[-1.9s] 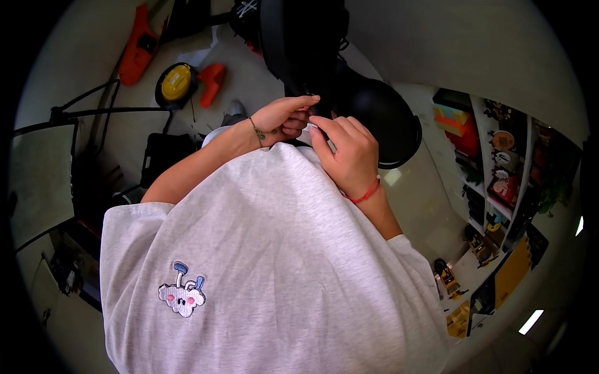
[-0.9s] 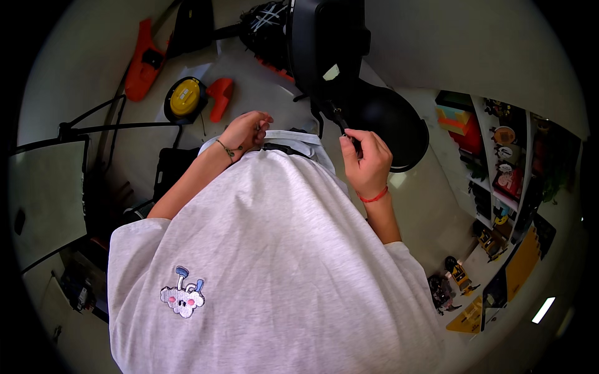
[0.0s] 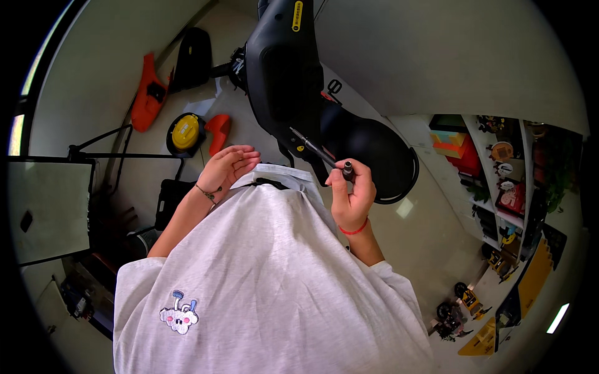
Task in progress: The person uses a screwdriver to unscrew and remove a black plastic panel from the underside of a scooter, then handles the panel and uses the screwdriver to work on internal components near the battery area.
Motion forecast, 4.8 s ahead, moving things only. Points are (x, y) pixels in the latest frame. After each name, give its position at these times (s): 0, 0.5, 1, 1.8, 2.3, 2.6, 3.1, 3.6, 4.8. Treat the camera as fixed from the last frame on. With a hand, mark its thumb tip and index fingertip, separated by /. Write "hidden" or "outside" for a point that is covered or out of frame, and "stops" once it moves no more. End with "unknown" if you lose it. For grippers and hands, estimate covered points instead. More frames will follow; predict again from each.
black-handled screwdriver: (323, 154) (320, 92) (302, 63) (287, 57) (299, 40) (300, 30) (293, 25) (300, 23) (299, 19)
small silver screw: hidden (266, 56) (278, 41) (279, 37) (290, 25) (287, 21) (270, 3) (274, 7) (269, 3)
left hand: (241, 150)/(251, 147) (264, 45)/(276, 46) (278, 30)/(289, 33) (277, 26)/(292, 30) (287, 21)/(310, 23) (288, 22)/(311, 21) (286, 15)/(302, 24) (294, 16)/(307, 25) (299, 15)/(308, 24)
right hand: (334, 173)/(341, 166) (346, 120)/(354, 112) (315, 89)/(327, 81) (290, 85)/(296, 71) (299, 50)/(299, 36) (301, 34)/(303, 21) (289, 33)/(301, 18) (302, 29)/(320, 35) (304, 34)/(315, 17)

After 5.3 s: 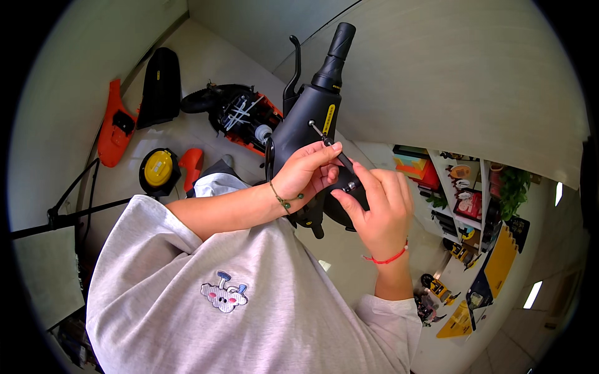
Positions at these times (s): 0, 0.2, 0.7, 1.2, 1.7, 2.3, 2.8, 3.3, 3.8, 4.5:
left hand: (337, 144)/(336, 155) (336, 137)/(336, 150) (333, 143)/(336, 151) (332, 139)/(331, 148) (333, 135)/(330, 144) (333, 135)/(332, 144) (329, 142)/(331, 152) (336, 141)/(340, 150) (334, 142)/(340, 151) (328, 146)/(327, 155)
right hand: (343, 188)/(360, 166) (365, 166)/(358, 152) (356, 168)/(346, 161) (361, 166)/(343, 166) (342, 177)/(352, 159) (342, 169)/(347, 155) (352, 175)/(353, 154) (340, 187)/(350, 164) (369, 164)/(348, 149) (333, 181)/(347, 164)

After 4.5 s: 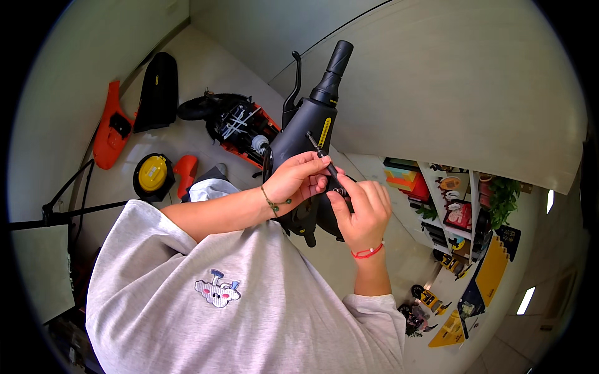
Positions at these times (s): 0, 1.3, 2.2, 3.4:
right hand: (332, 189)/(345, 173) (348, 182)/(345, 164) (331, 197)/(338, 181) (344, 184)/(353, 164)

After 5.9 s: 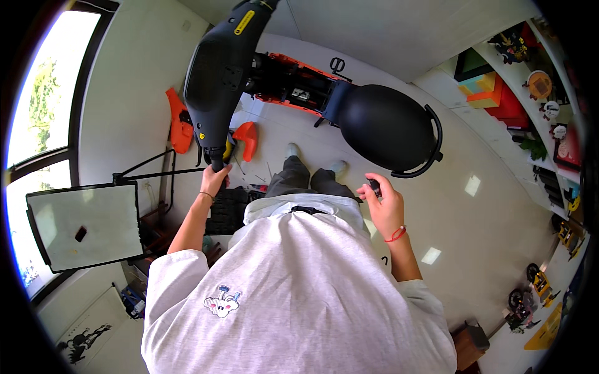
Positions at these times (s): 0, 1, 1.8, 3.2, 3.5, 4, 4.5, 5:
black-handled screwdriver: (373, 186) (331, 163) (301, 157) (259, 136) (279, 140) (286, 136) hidden hidden
black scooter handlebar assembly: (217, 77) (244, 96) (241, 102) (200, 58) (207, 55) (212, 62) (216, 57) (216, 57)
left hand: (231, 165)/(227, 172) (181, 171)/(176, 168) (219, 189)/(214, 184) (200, 136)/(198, 138) (203, 137)/(203, 139) (250, 141)/(248, 143) (211, 162)/(212, 165) (211, 120)/(215, 126)
right hand: (367, 187)/(368, 177) (324, 163)/(325, 155) (297, 161)/(297, 156) (258, 138)/(259, 132) (277, 144)/(277, 139) (284, 139)/(283, 136) (265, 66)/(274, 61) (282, 68)/(289, 71)

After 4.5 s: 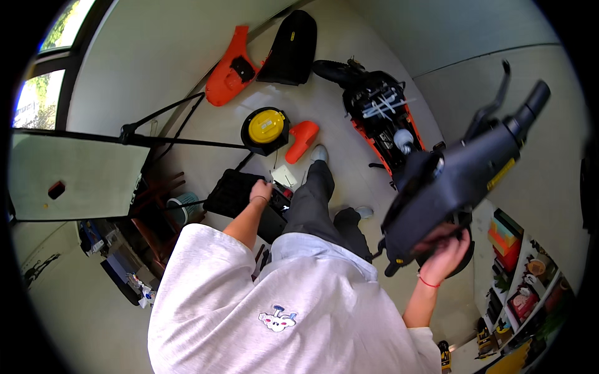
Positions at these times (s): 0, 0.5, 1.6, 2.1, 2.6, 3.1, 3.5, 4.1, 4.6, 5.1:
black-handled screwdriver: hidden hidden hidden hidden hidden hidden (401, 240) (389, 241) (377, 217) (437, 212)
black scooter handlebar assembly: (447, 192) (447, 192) (447, 192) (447, 192) (408, 163) (392, 125) (449, 184) stops
curved black plastic panel: (290, 51) (290, 51) (274, 86) (262, 183) (324, 251) (339, 258) (368, 274) (416, 229) (441, 212) (447, 200)
left hand: (273, 185)/(270, 185) (280, 111)/(280, 120) (253, 108)/(252, 108) (238, 207)/(232, 210) (280, 282)/(275, 276) (299, 285)/(295, 279) (323, 291)/(323, 283) (390, 248)/(393, 236) (411, 285)/(423, 276) (380, 323)/(382, 320)
right hand: (455, 237)/(459, 227) (449, 218)/(444, 211) (454, 226)/(447, 219) (465, 217)/(461, 202) (392, 235)/(389, 231) (326, 198)/(324, 193) (400, 241)/(399, 235) (398, 231)/(385, 230) (399, 205)/(374, 204) (440, 196)/(436, 180)

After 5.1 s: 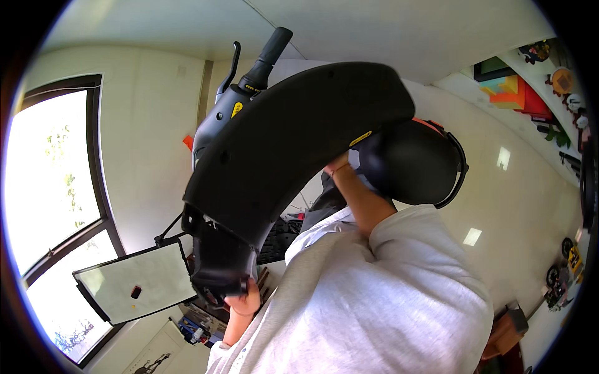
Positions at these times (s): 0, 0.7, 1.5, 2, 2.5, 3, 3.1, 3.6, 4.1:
black-handled screwdriver: (327, 153) (361, 49) (311, 90) (289, 110) (281, 120) (285, 129) (282, 129) (264, 129) (263, 133)
curved black plastic panel: (276, 150) (367, 166) (307, 143) (266, 113) (259, 121) (262, 123) (261, 122) (254, 120) (254, 122)
left hand: (251, 277)/(248, 273) (276, 218)/(295, 213) (285, 173)/(291, 170) (264, 162)/(270, 152) (265, 166)/(267, 160) (259, 159)/(262, 154) (259, 160)/(262, 155) (258, 165)/(261, 161) (255, 170)/(258, 167)
right hand: (344, 133)/(324, 127) (374, 58)/(371, 82) (330, 123)/(330, 117) (279, 133)/(276, 116) (273, 148)/(269, 129) (276, 154)/(273, 133) (273, 154)/(272, 132) (251, 151)/(254, 130) (252, 157)/(249, 137)

